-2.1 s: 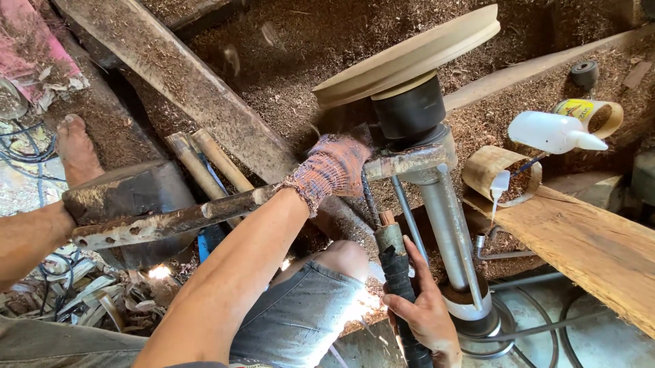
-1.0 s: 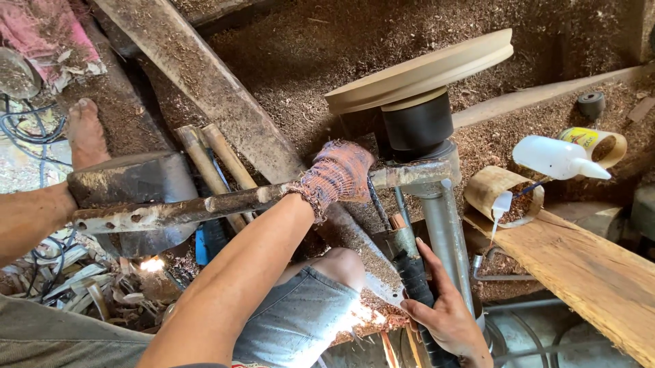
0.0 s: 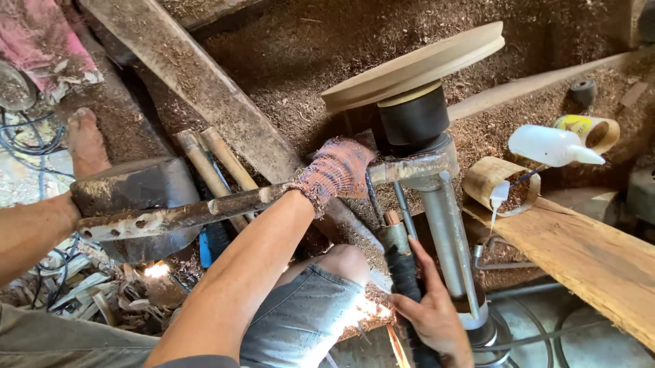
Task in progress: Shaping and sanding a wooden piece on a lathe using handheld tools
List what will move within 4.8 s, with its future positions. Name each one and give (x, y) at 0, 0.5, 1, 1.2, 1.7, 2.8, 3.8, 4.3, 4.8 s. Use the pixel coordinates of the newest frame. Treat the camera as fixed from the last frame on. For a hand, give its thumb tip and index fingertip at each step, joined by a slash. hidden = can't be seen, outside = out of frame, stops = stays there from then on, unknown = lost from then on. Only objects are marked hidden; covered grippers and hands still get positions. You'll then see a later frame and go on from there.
left hand: (353, 181)/(364, 165) (350, 179)/(361, 164) (350, 187)/(357, 166) (348, 181)/(357, 163) (349, 186)/(353, 164) (352, 189)/(346, 181) (344, 182)/(345, 173) stops
right hand: (389, 304)/(409, 236) (382, 304)/(403, 241) (385, 301)/(404, 240) (389, 301)/(405, 238) (397, 302)/(409, 238) (410, 303)/(416, 238) (378, 306)/(397, 242) (388, 306)/(402, 240) (395, 306)/(408, 240)

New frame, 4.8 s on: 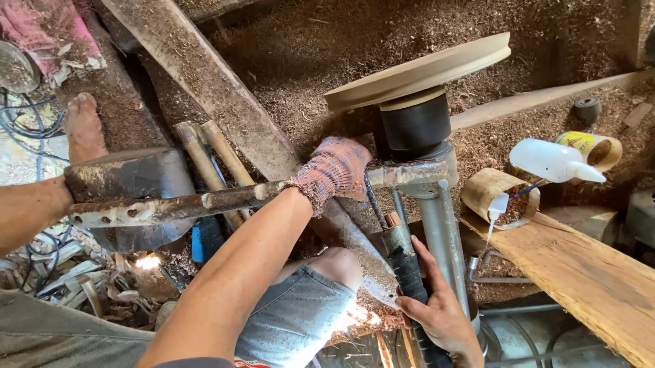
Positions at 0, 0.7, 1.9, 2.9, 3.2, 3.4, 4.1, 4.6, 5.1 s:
turning chisel with black-wrapped handle: (402, 255) (404, 254) (389, 253) (396, 251) (398, 250) (399, 252) (394, 252) (382, 254) (384, 256)
left hand: (352, 191)/(347, 172) (355, 198)/(347, 179) (346, 177)/(344, 168) (347, 193)/(342, 170) (349, 195)/(340, 171) (349, 195)/(338, 171) (351, 196)/(339, 170) (343, 187)/(344, 167) (344, 186)/(345, 168)
right hand: (398, 307)/(410, 240) (401, 306)/(413, 238) (382, 303)/(398, 240) (393, 302)/(403, 238) (394, 302)/(406, 236) (394, 303)/(407, 237) (389, 303)/(403, 238) (374, 306)/(394, 239) (376, 308)/(396, 242)

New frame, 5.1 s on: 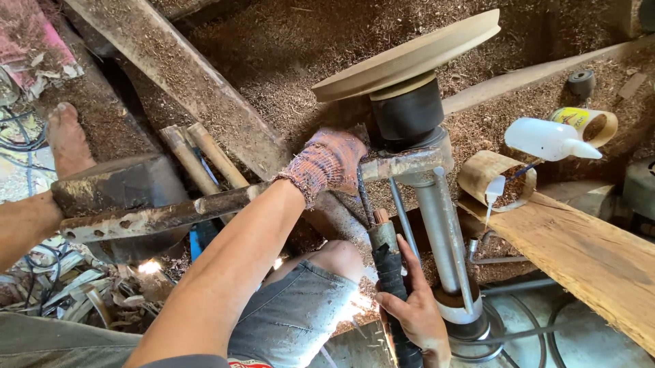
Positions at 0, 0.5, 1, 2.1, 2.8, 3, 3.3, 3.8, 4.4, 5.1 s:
turning chisel with black-wrapped handle: (386, 251) (390, 252) (391, 251) (401, 248) (413, 253) (411, 244) (421, 250) (395, 243) (391, 232) (385, 228)
left hand: (344, 182)/(346, 164) (340, 183)/(339, 168) (341, 188)/(338, 167) (352, 193)/(342, 166) (376, 222)/(386, 196) (387, 204)/(379, 172) (376, 191)/(348, 148) (345, 136)/(357, 115) (337, 142)/(351, 125) (346, 156)/(347, 139)
right hand: (378, 304)/(398, 238) (381, 302)/(398, 238) (386, 301)/(400, 234) (398, 299)/(410, 233) (417, 306)/(424, 247) (416, 296)/(422, 236) (434, 322)/(436, 261) (404, 320)/(413, 259) (390, 318)/(409, 244) (379, 308)/(400, 238)

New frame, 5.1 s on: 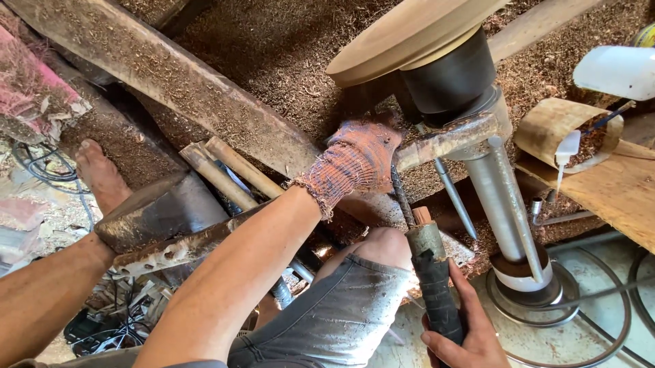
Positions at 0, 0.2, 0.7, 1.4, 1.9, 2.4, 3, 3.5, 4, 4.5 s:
turning chisel with black-wrapped handle: (429, 257) (429, 259) (429, 258) (427, 261) (423, 258) (418, 259) (420, 258) (443, 275) (427, 237) (416, 233)
left hand: (380, 179)/(381, 158) (380, 175)/(382, 152) (380, 180)/(380, 160) (379, 178)/(379, 159) (378, 177)/(379, 153) (374, 175)/(373, 161) (379, 167)/(378, 162) (397, 172)/(416, 148) (395, 146)/(391, 141) (386, 161)/(397, 134)
right hand: (426, 343)/(448, 263) (426, 344)/(449, 264) (425, 343)/(448, 264) (421, 344)/(444, 266) (419, 339)/(441, 263) (412, 342)/(435, 266) (415, 340)/(435, 266) outside/(470, 318) (454, 334)/(446, 253) (434, 324)/(428, 261)

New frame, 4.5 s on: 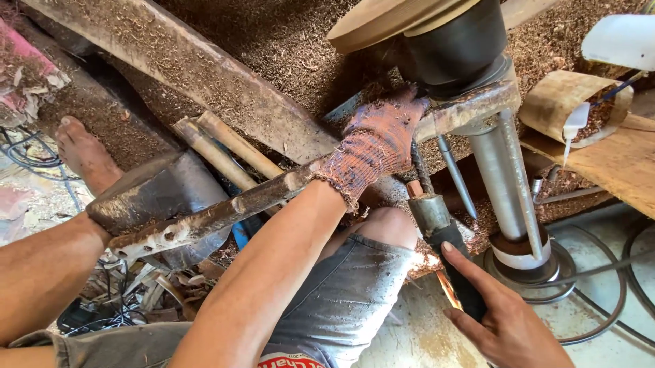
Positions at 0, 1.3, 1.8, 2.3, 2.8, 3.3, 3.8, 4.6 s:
left hand: (400, 143)/(412, 113) (399, 143)/(419, 99) (389, 149)/(419, 93) (395, 156)/(429, 84) (394, 150)/(420, 94) (398, 132)/(413, 104) (408, 134)/(418, 107) (401, 148)/(423, 89)
right hand: (452, 318)/(447, 251) (456, 314)/(448, 245) (442, 310)/(439, 246) (427, 306)/(428, 245) (431, 306)/(431, 245) (455, 318)/(447, 251) (456, 320)/(449, 254) (433, 305)/(433, 245)

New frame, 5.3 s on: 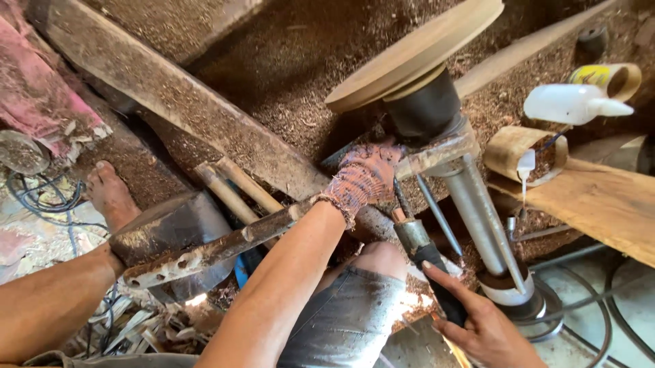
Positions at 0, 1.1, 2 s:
turning chisel with black-wrapped handle: (416, 242) (422, 248) (414, 265)
left hand: (388, 174)/(379, 161) (396, 193)/(401, 160) (395, 206)/(408, 173)
right hand: (441, 329)/(426, 269) (445, 338)/(431, 275) (418, 355)/(419, 294)

